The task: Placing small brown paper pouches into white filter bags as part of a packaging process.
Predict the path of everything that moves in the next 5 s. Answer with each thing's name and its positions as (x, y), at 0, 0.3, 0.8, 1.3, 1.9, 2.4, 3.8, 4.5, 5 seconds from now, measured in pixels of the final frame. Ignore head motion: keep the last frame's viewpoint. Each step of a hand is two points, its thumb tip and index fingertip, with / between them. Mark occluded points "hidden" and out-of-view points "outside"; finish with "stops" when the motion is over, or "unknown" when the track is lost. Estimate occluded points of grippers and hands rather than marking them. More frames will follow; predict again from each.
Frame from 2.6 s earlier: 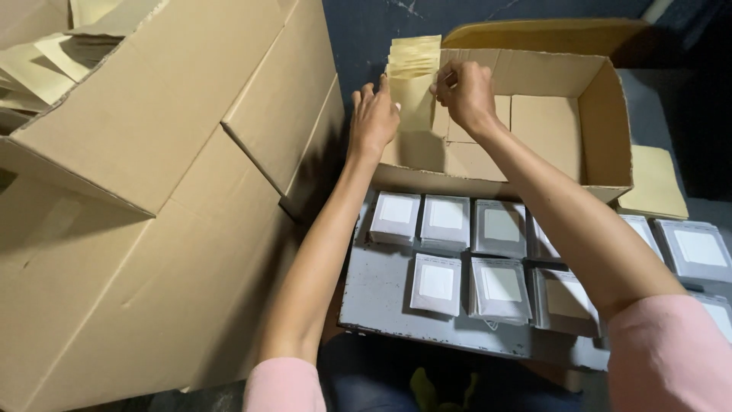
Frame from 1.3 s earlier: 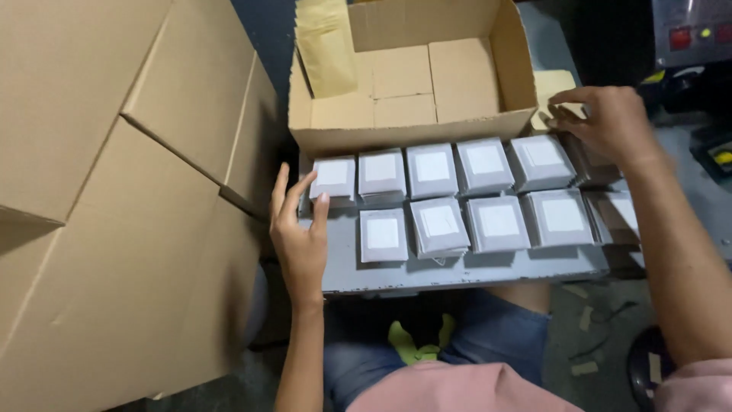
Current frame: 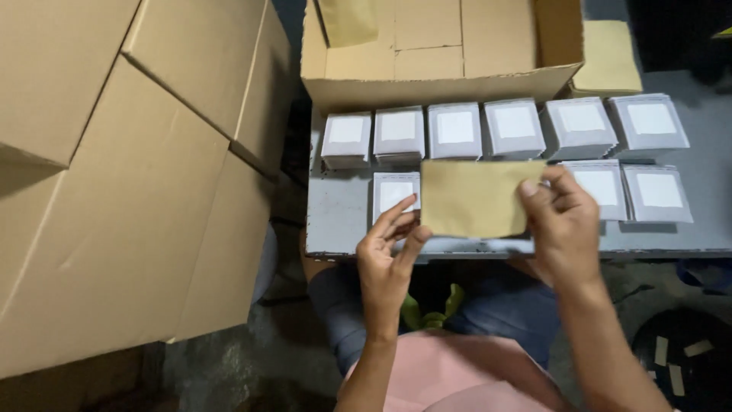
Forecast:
brown paper pouch: (482, 199) (457, 213) (427, 267) (403, 250) (397, 242) (401, 244) (416, 246) (406, 244) (390, 233)
left hand: (422, 228)/(412, 203) (417, 232)/(415, 221) (405, 257)/(401, 251) (386, 264)/(379, 251) (363, 236)/(363, 242) (365, 238)/(363, 241) (384, 250)/(376, 242) (356, 229)/(373, 230) (318, 240)/(323, 192)
right hand: (530, 184)/(531, 177) (499, 198)/(499, 179) (446, 249)/(429, 231) (450, 236)/(459, 206) (444, 252)/(456, 223) (441, 255)/(454, 231) (455, 262)/(443, 243) (449, 267)/(430, 248) (418, 301)/(416, 243)

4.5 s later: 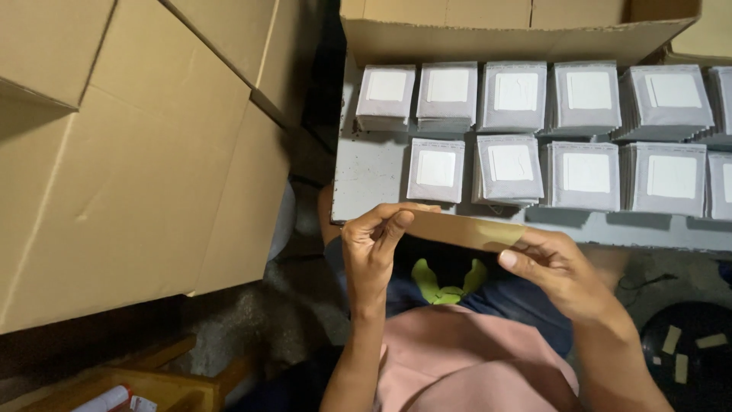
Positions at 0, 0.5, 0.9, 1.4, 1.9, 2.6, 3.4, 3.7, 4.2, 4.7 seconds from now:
brown paper pouch: (461, 231) (446, 218) (400, 216) (340, 208) (342, 212) (358, 213) (372, 217) (382, 219) (378, 219) (389, 221)
white filter bag: (436, 168) (436, 168) (436, 168) (436, 168) (435, 171) (484, 199) (451, 224) (450, 228) (433, 231) hidden
left hand: (409, 212)/(426, 212) (362, 219)/(368, 163) (411, 238)/(356, 169) (344, 216)/(298, 183) (345, 220)/(301, 189) (347, 215)/(326, 192) (374, 224)/(334, 195) (388, 225)/(344, 194) (383, 223)/(340, 198) (387, 225)/(357, 195)
right hand: (503, 259)/(480, 234) (468, 296)/(472, 231) (428, 291)/(426, 248) (425, 221)/(417, 190) (423, 203)/(413, 181) (490, 219)/(499, 184) (457, 233)/(458, 229) (462, 232)/(464, 228) (446, 236)/(455, 214) (438, 245)/(462, 206)

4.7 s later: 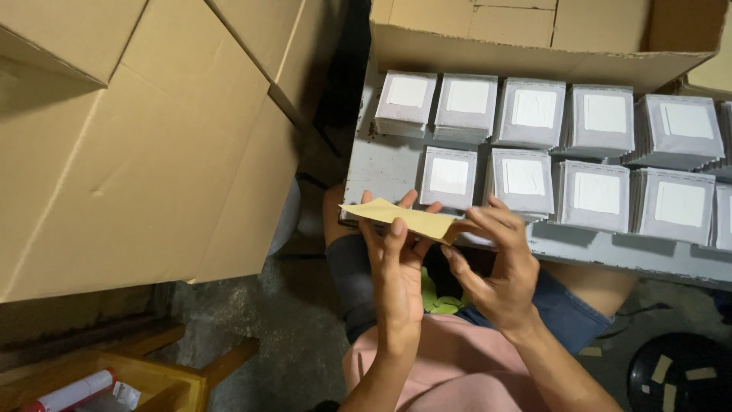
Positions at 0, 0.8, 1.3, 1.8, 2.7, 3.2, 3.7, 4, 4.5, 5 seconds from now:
brown paper pouch: (399, 219) (504, 219) (497, 236) (462, 234) (538, 172) outside outside outside outside outside
left hand: (398, 222)/(367, 192) (470, 263)/(449, 276) (468, 265)/(447, 236) (432, 220)/(424, 254) (498, 169)/(494, 156) outside outside outside outside outside
right hand: (445, 246)/(473, 208) (545, 208)/(546, 208) (539, 209)/(528, 208) (476, 269)/(464, 261) (576, 185)/(560, 175) outside outside outside outside outside

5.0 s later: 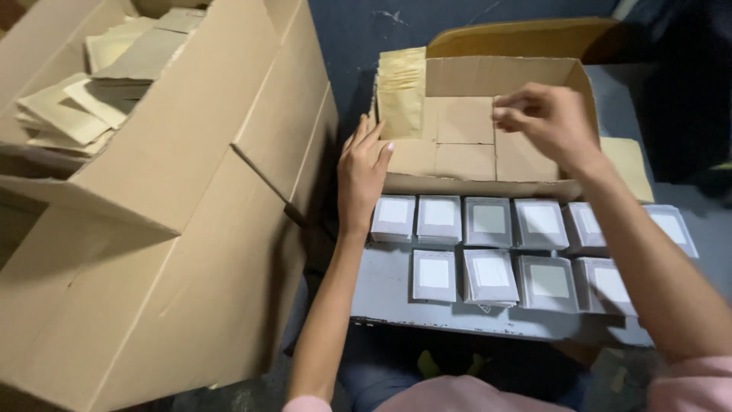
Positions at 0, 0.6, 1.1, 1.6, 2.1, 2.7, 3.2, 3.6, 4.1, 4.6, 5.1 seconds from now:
brown paper pouch: (624, 167) (624, 167) (621, 166) (672, 152) (509, 267) (475, 276) (461, 312) (444, 304) (439, 274) (433, 283) (430, 285)
left hand: (391, 144)/(382, 118) (380, 224)/(376, 208) (385, 242)/(382, 228) (416, 263)/(413, 246) (481, 289)/(469, 263) (450, 293)/(447, 283) (442, 292)/(444, 292) (428, 288)/(423, 285) (407, 274)/(406, 279) (401, 281)/(400, 291) (396, 283)/(396, 290)
right hand: (498, 116)/(498, 104) (610, 198)/(614, 180) (620, 191)/(616, 183) (690, 178)/(690, 164) (545, 259)/(563, 225) (509, 260)/(519, 226) (458, 297)/(444, 275) (472, 286)/(470, 269) (479, 273)/(486, 247) (474, 288)/(486, 276) (469, 294)/(472, 279)

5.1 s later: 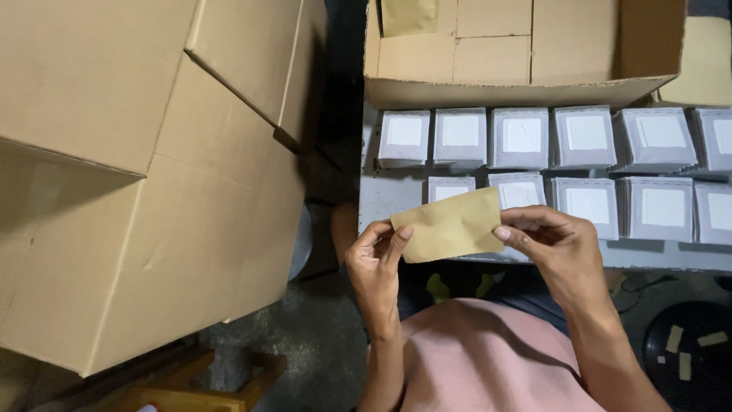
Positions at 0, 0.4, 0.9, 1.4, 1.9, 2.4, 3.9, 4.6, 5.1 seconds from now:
brown paper pouch: (448, 225) (445, 233) (447, 233) (455, 239) (465, 246) (465, 244) (382, 213) (347, 219) (357, 215)
left hand: (410, 227)/(409, 235) (402, 230)/(407, 232) (401, 236)/(405, 239) (408, 236)/(411, 233) (411, 236)/(418, 232) (408, 237)/(418, 236) (394, 228)/(343, 192) (346, 226)/(309, 209) (354, 221)/(320, 206)
right hand: (497, 235)/(500, 217) (499, 233)/(497, 232) (499, 243)/(494, 225) (505, 242)/(496, 234) (510, 257)/(483, 239) (505, 256)/(480, 241) (425, 265)/(409, 236) (447, 227)/(433, 213) (473, 212)/(470, 199)

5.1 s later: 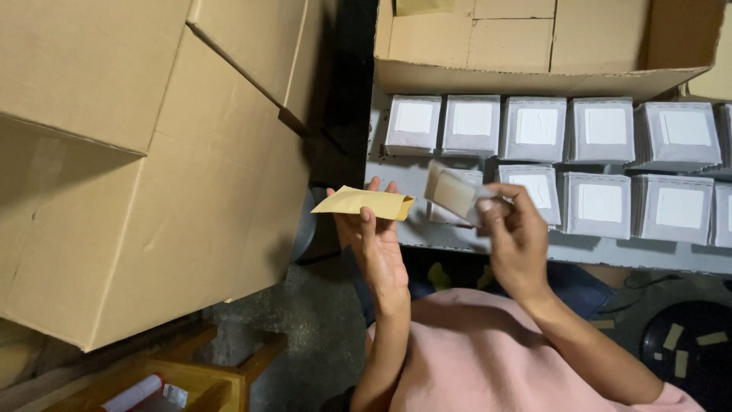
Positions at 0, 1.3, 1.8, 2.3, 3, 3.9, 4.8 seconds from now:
brown paper pouch: (364, 204) (397, 204) (408, 206) (409, 207) (472, 209) (462, 234) (461, 198)
white filter bag: (456, 193) (461, 220) (459, 221) hidden hidden hidden hidden
left hand: (361, 210)/(326, 192) (400, 204)/(362, 186) (413, 206)/(373, 188) (418, 205)/(373, 188) (411, 225)/(428, 189) (437, 208)/(439, 238) (446, 222)/(431, 194)
right hand: (484, 206)/(482, 192) (470, 224)/(467, 216) (476, 220)/(466, 216) (463, 231)/(457, 216) (483, 216)/(487, 206) (494, 199)/(482, 218) (486, 218)/(474, 219)

